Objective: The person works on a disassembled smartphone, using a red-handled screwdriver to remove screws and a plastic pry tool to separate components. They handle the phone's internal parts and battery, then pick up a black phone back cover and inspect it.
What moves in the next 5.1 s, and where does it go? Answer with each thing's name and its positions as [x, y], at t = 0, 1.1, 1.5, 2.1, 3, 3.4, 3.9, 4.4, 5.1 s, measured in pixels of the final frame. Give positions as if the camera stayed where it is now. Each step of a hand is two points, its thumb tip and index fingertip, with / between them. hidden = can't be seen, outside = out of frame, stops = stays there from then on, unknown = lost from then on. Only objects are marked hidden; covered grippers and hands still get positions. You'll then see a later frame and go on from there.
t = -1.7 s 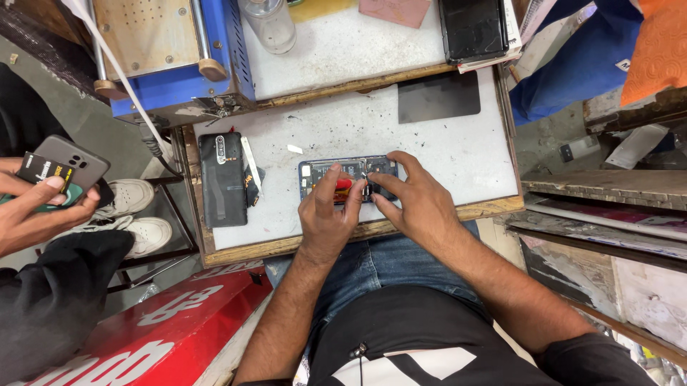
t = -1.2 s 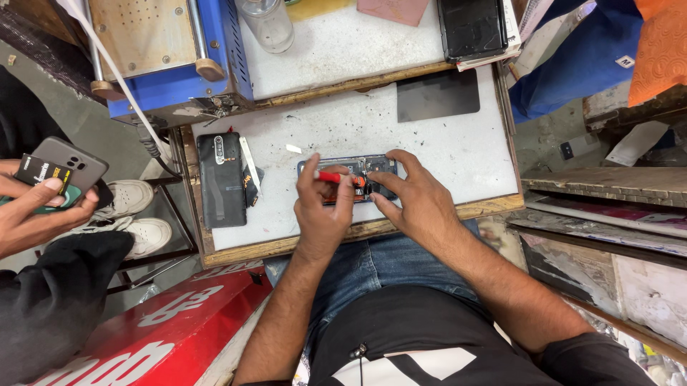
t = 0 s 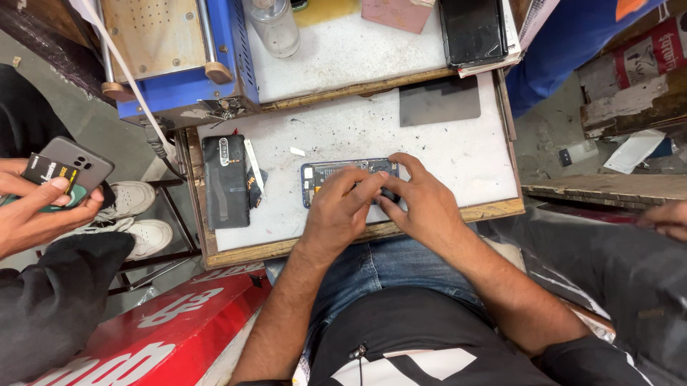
left hand: [373, 187]/[390, 165] [367, 184]/[352, 158] [364, 184]/[349, 158] [368, 197]/[394, 177] [368, 190]/[386, 167] [376, 184]/[378, 160] [379, 186]/[382, 165] stops
right hand: [380, 202]/[382, 181] [376, 196]/[376, 178] [377, 196]/[376, 177] [399, 185]/[394, 165] [404, 147]/[405, 143] [406, 148]/[412, 143] [412, 147]/[409, 140] [402, 146]/[408, 135] [401, 183]/[398, 173]

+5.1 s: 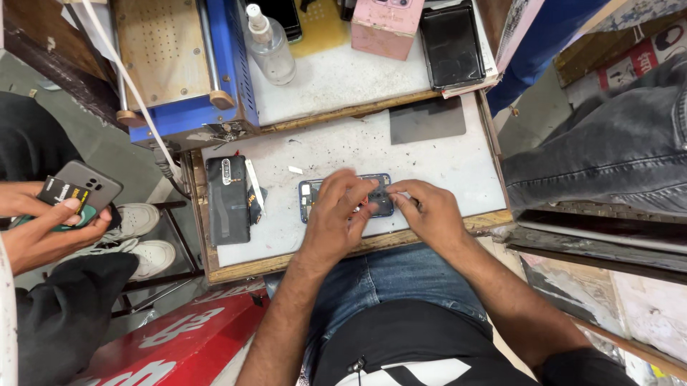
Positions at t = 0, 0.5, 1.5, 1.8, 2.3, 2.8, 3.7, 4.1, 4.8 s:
red-handled screwdriver: hidden [352, 191] [346, 177] [346, 177] [346, 176] [352, 176] [362, 175] [359, 166] [359, 167]
left hand: [372, 206]/[372, 183] [361, 195]/[335, 167] [359, 175]/[338, 155] [360, 176]/[339, 158] [363, 175]/[341, 156] [368, 179]/[384, 152] [358, 178]/[377, 153] [361, 169]/[369, 144] [359, 171]/[370, 147]
right hand: [393, 198]/[390, 188] [381, 207]/[385, 201] [363, 218]/[373, 182] [364, 217]/[373, 183] [364, 218]/[373, 182] [367, 221]/[372, 180] [361, 224]/[367, 185] stops

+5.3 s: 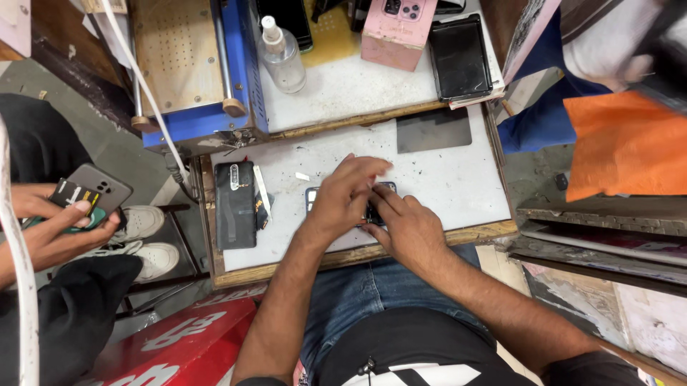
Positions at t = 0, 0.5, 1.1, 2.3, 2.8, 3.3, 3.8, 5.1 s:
red-handled screwdriver: [371, 179] [372, 178] [364, 175] hidden [329, 180] [328, 180] [327, 180] [364, 151]
phone with cracked screen and exposed white battery: hidden [473, 161] [473, 161] [456, 152] [418, 147] [413, 144] [361, 100] [366, 96]
left hand: [368, 186]/[389, 162] [372, 180]/[388, 159] [372, 177]/[369, 152] [378, 185]/[389, 162] [335, 182]/[309, 162] [336, 181]/[310, 161] [335, 182]/[308, 162] [372, 153]/[355, 132]
right hand: [368, 231]/[373, 194] [368, 233]/[373, 195] [417, 202]/[418, 175] [486, 130]/[433, 134] [452, 134]/[401, 128] [439, 161]/[400, 123] [374, 129]/[357, 79] [426, 207]/[425, 199]

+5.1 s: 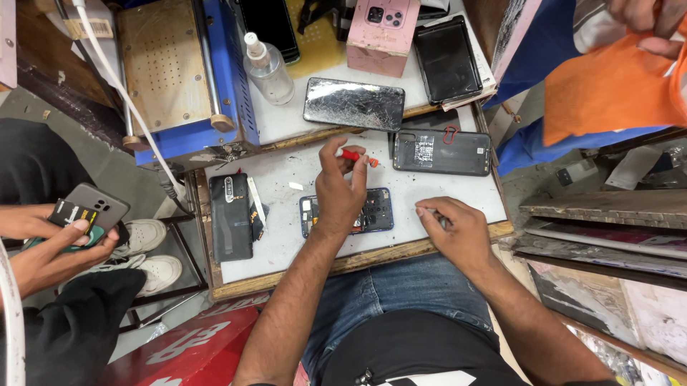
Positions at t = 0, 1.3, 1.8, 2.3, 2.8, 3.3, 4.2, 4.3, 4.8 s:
red-handled screwdriver: [355, 158] [367, 181] [373, 181] [384, 181] [386, 182] [387, 184] [378, 195] [377, 196] [372, 202]
left hand: [364, 159]/[345, 140] [386, 179]/[361, 155] [388, 183]/[376, 157] [387, 185]/[392, 159] [389, 187]/[403, 162] [382, 193]/[403, 163] [389, 191]/[405, 165] [395, 195]/[394, 163] [381, 205]/[358, 177]
right hand: [420, 212]/[419, 203] [401, 207]/[399, 199] [402, 206]/[401, 199] [403, 205]/[401, 196] [406, 205]/[402, 195] [422, 187]/[421, 177] [407, 174]/[410, 172] [414, 179]/[421, 179] [398, 214]/[404, 205]

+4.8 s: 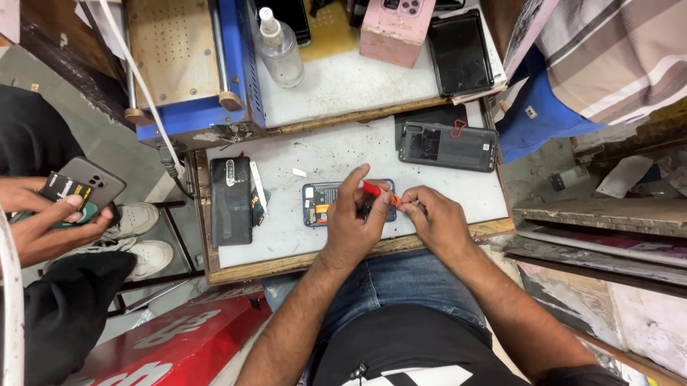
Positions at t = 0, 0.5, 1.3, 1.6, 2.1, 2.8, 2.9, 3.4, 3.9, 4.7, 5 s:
red-handled screwdriver: [377, 192] [383, 196] [368, 184] [359, 191] [365, 195] [363, 195] [364, 195] [363, 195] [363, 196] [371, 201] hidden
left hand: [386, 195]/[365, 166] [394, 200]/[380, 174] [379, 187]/[360, 163] [366, 195]/[346, 165] [370, 200]/[355, 171] [369, 199]/[353, 172] [371, 201]/[356, 172] [370, 200]/[355, 172] [370, 199]/[353, 171] [382, 202]/[369, 181] [391, 218]/[418, 199]
right hand: [400, 206]/[407, 198] [398, 210]/[405, 202] [419, 191]/[415, 183] [419, 190]/[416, 191] [421, 189]/[418, 196] [424, 188]/[420, 194] [425, 188]/[420, 193] [426, 188]/[421, 193] [425, 189]/[420, 194] [427, 189]/[421, 194] [474, 167]/[469, 157]

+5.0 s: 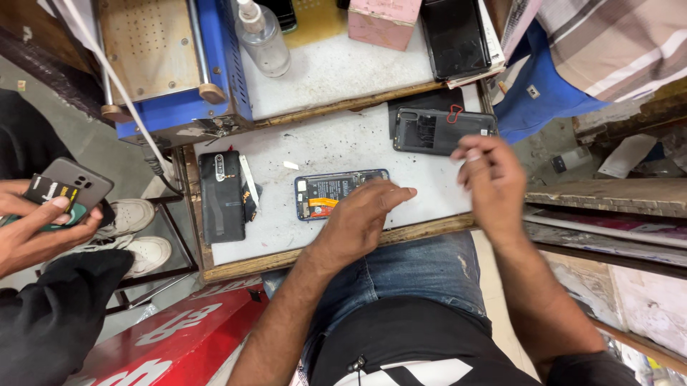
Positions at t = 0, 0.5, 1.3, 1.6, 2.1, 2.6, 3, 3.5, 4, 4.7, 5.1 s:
red-handled screwdriver: hidden hidden hidden hidden hidden hidden hidden [360, 205] [316, 195] [286, 185] [308, 188]
phone with cracked screen and exposed white battery: hidden hidden [539, 56] [504, 89] [470, 134] [486, 137] [471, 139] [465, 143] [400, 165] [352, 76] [349, 76]
left hand: [386, 210]/[412, 190] [393, 206]/[410, 186] [394, 207]/[400, 183] [382, 212]/[403, 191] [378, 206]/[389, 186] [392, 213]/[414, 197] [389, 211]/[413, 197] [378, 204]/[369, 175] [340, 191]/[343, 180] [297, 173]/[307, 161] [311, 191]/[323, 174]
right hand: [472, 154]/[466, 143] [519, 104]/[523, 81] [527, 120]/[494, 58] [459, 134]/[466, 61] [431, 178]/[434, 109] [443, 178]/[452, 108] [430, 179]/[435, 113] [426, 183]/[429, 117] [435, 187]/[412, 149] [394, 106]/[396, 110] [465, 110]/[446, 126]

